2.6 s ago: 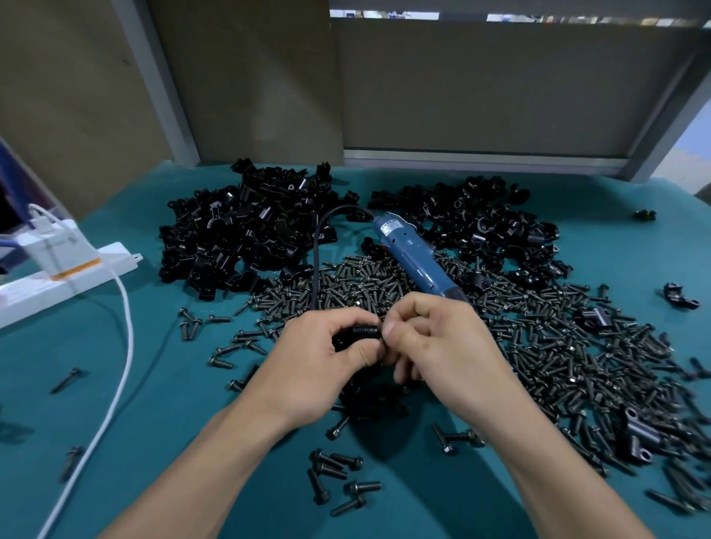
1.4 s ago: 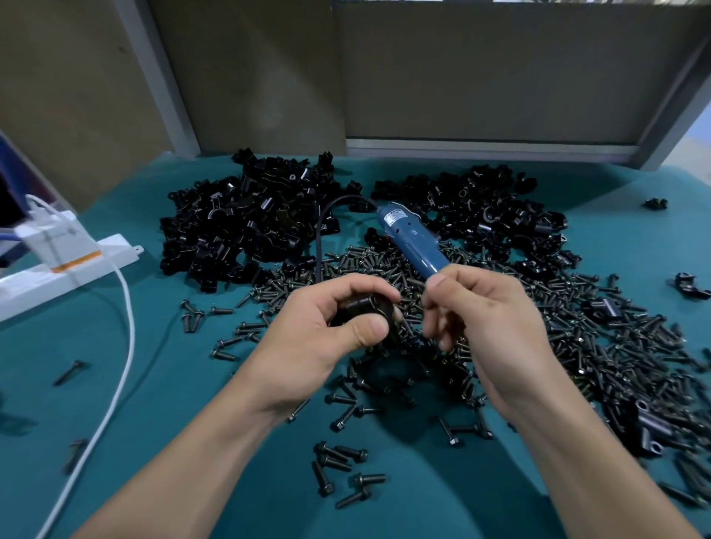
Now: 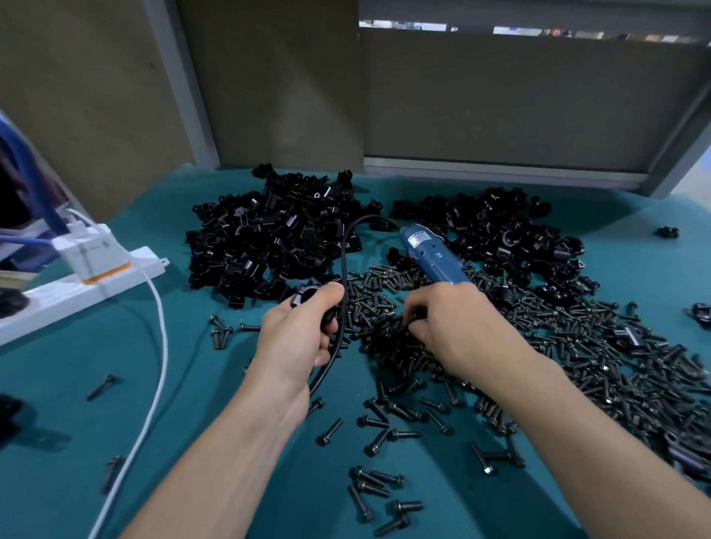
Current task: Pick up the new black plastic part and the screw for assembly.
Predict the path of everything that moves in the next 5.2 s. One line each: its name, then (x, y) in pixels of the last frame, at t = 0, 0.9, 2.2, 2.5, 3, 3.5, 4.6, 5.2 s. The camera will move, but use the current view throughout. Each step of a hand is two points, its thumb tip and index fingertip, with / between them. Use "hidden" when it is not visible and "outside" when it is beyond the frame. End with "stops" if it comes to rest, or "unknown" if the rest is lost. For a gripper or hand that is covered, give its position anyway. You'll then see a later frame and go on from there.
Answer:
black plastic clamp: (314, 303) (320, 301) (388, 338) (392, 340) (391, 340) (394, 341) (397, 347) (392, 343)
left hand: (336, 286)/(334, 303) (347, 292)/(336, 312) (417, 356)/(425, 337) (428, 341)/(427, 347) (417, 337)/(417, 348) (419, 335)/(414, 353) (423, 351)/(415, 362) (420, 345)/(412, 360)
right hand: (423, 319)/(413, 325) (397, 322)/(388, 319) (420, 335)/(418, 328) (420, 331)/(420, 328) (414, 321)/(415, 332) (420, 305)/(427, 360) (413, 318)/(425, 362) (408, 323)/(414, 351)

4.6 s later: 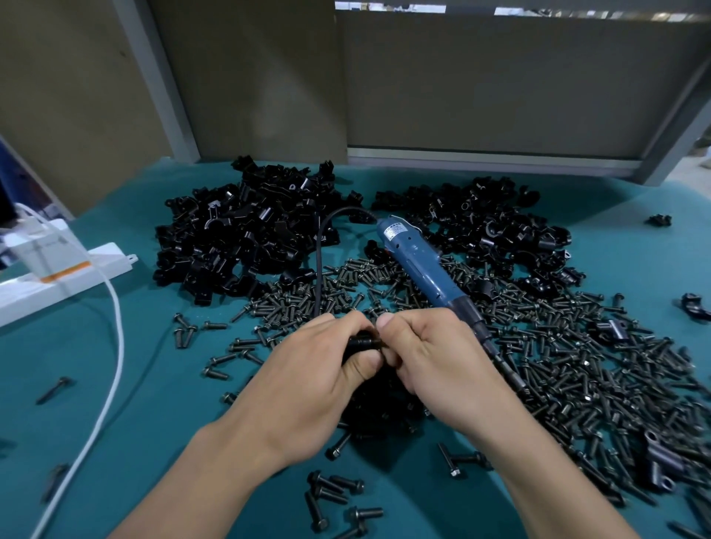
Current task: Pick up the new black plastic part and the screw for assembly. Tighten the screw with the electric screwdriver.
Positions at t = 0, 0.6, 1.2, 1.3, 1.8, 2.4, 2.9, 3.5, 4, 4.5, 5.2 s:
blue electric screwdriver: (432, 277) (432, 277) (432, 277) (432, 277) (432, 277) (429, 271) (440, 263) (484, 263) (506, 267) (515, 287) (511, 291)
black plastic clamp: (359, 345) (354, 341) (358, 340) (357, 340) (354, 350) (343, 337) (365, 343) (304, 297) (337, 337) (344, 344) (343, 353)
dark metal screw: (379, 341) (373, 336) (378, 337) (378, 337) (376, 337) (361, 330) (388, 342) (371, 342) (360, 342) (365, 342) (364, 347)
left hand: (384, 348)/(379, 360) (382, 342)/(376, 357) (386, 339)/(385, 353) (382, 334)/(384, 348) (387, 364)/(381, 350) (372, 342)/(348, 348) (385, 352)/(394, 354) (297, 269)/(327, 291) (357, 334)/(350, 347) (370, 345)/(354, 360) (370, 352)/(355, 365)
right hand: (379, 314)/(391, 360) (373, 319)/(379, 349) (374, 305)/(395, 362) (375, 301)/(386, 346) (374, 311)/(392, 364) (426, 298)/(444, 262) (434, 287)/(408, 265) (454, 255)/(441, 245) (473, 231)/(484, 238) (489, 255)/(500, 255) (490, 260)/(498, 259)

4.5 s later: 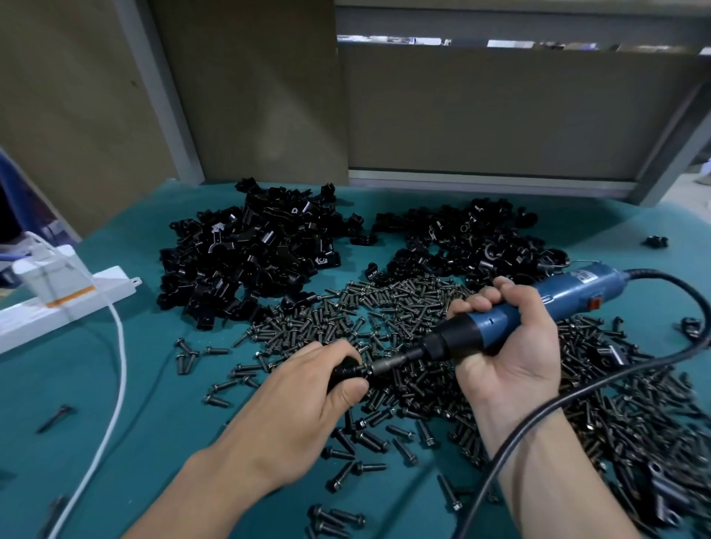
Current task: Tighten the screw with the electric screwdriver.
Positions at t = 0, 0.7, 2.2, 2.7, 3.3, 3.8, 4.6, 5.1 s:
blue electric screwdriver: (514, 315) (511, 318) (514, 309) (501, 317) (480, 302) (479, 298) (483, 321) (499, 332)
black plastic clamp: (345, 372) (344, 381) (329, 384) (321, 364) (321, 374) (317, 373) (328, 385) (331, 389)
dark metal screw: (367, 370) (365, 375) (347, 368) (342, 356) hidden hidden (346, 378) (348, 381)
left hand: (371, 375)/(355, 388) (371, 382)/(357, 393) (336, 344)/(326, 389) (353, 371)/(345, 364) (341, 363)/(318, 399) (339, 364)/(312, 395) (362, 401)/(338, 393) (354, 404)/(346, 402)
right hand: (488, 282)/(498, 283) (489, 287)/(497, 286) (479, 283)/(494, 273) (485, 280)/(482, 276) (561, 276)/(471, 265) (551, 277)/(494, 263) (547, 273)/(505, 285) (499, 291)/(514, 296)

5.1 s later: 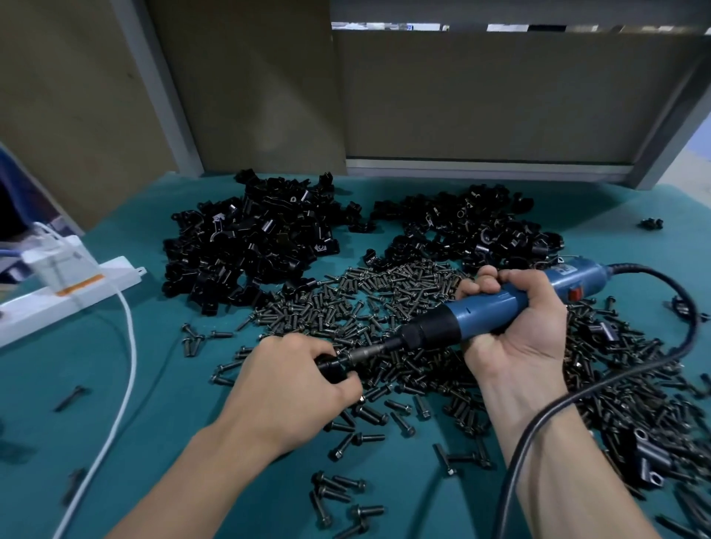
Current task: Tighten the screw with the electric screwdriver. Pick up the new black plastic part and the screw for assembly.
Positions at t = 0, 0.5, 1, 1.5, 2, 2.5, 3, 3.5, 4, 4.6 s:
blue electric screwdriver: (492, 310) (506, 304) (458, 292) (429, 291) (420, 294) stops
black plastic clamp: (331, 367) (323, 362) (302, 338) (301, 334) (328, 356) (297, 334) (310, 345) (321, 343) (328, 335) (351, 331)
dark metal screw: (348, 359) (345, 360) (317, 338) (323, 328) (347, 354) (369, 330) (362, 354) (373, 334) (360, 331) (374, 321)
left hand: (354, 381)/(346, 379) (342, 371)/(315, 373) (318, 351)/(310, 342) (328, 338)/(331, 335) (363, 369)/(354, 352) (351, 348)/(349, 330) (366, 356)/(359, 348) (360, 354)/(366, 325) (360, 343)/(359, 305) (345, 325)/(361, 289)
right hand: (492, 271)/(507, 275) (502, 268)/(518, 270) (434, 259)/(442, 256) (410, 277)/(440, 263) (352, 362)/(344, 356) (364, 350)/(368, 329) (361, 361)/(360, 353) (380, 333)/(378, 330) (361, 341)/(365, 331) (364, 336)/(375, 319)

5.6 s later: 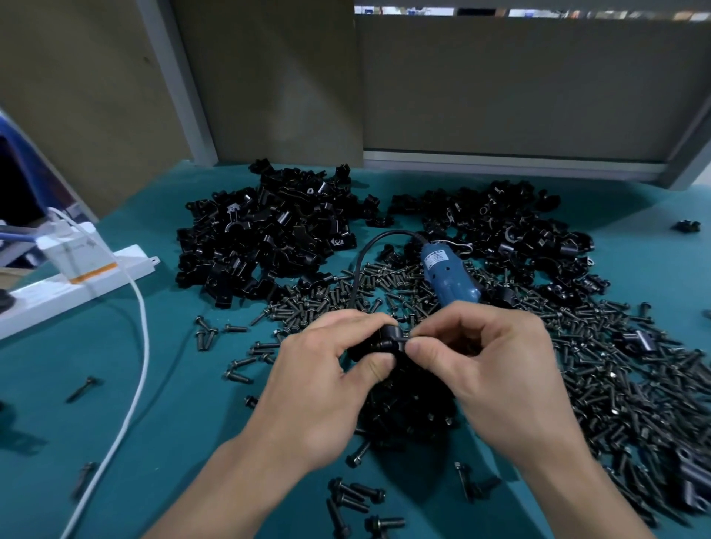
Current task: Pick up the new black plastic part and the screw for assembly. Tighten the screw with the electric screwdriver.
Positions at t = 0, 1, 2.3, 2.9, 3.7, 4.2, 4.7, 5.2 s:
blue electric screwdriver: (458, 291) (458, 291) (458, 291) (458, 291) (458, 291) (467, 309) (473, 292) (451, 331)
black plastic clamp: (375, 342) (376, 350) (372, 350) (359, 361) (360, 363) (328, 321) (296, 310) (309, 315)
dark metal screw: (403, 339) (399, 350) hidden (379, 353) hidden hidden hidden hidden
left hand: (386, 353)/(400, 318) (389, 361)/(422, 350) (372, 358)/(396, 319) (375, 380)/(389, 357) (374, 380)/(388, 356) (337, 310)/(354, 302) (306, 293)/(313, 308) (316, 303)/(309, 331)
right hand: (405, 338)/(413, 337) (406, 343)/(406, 356) (388, 334)/(395, 376) (384, 339)/(397, 373) (382, 336)/(405, 384) (430, 289)/(463, 283) (433, 292)/(457, 264) (414, 328)/(434, 274)

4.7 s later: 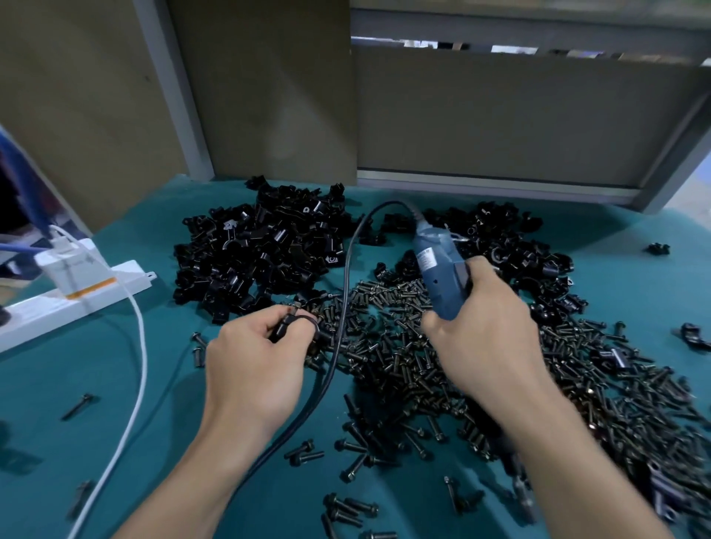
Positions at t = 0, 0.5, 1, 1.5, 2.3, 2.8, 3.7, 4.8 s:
blue electric screwdriver: (461, 317) (439, 351) (449, 338) (422, 344) (391, 380) (389, 379) (387, 376) (467, 306)
black plastic clamp: (293, 329) (305, 333) (317, 341) (329, 356) (342, 368) (344, 367) (344, 363) (272, 302)
left hand: (304, 312)/(310, 326) (313, 322)/(305, 349) (325, 333)/(330, 349) (341, 352)/(359, 331) (351, 371)/(361, 286) (353, 372)/(366, 296) (351, 368)/(367, 297) (274, 294)/(288, 278)
right hand: (424, 312)/(446, 286) (406, 345)/(425, 293) (422, 349)/(430, 310) (399, 355)/(404, 290) (369, 378)/(364, 312) (370, 384)/(366, 325) (372, 381)/(367, 324) (444, 324)/(436, 288)

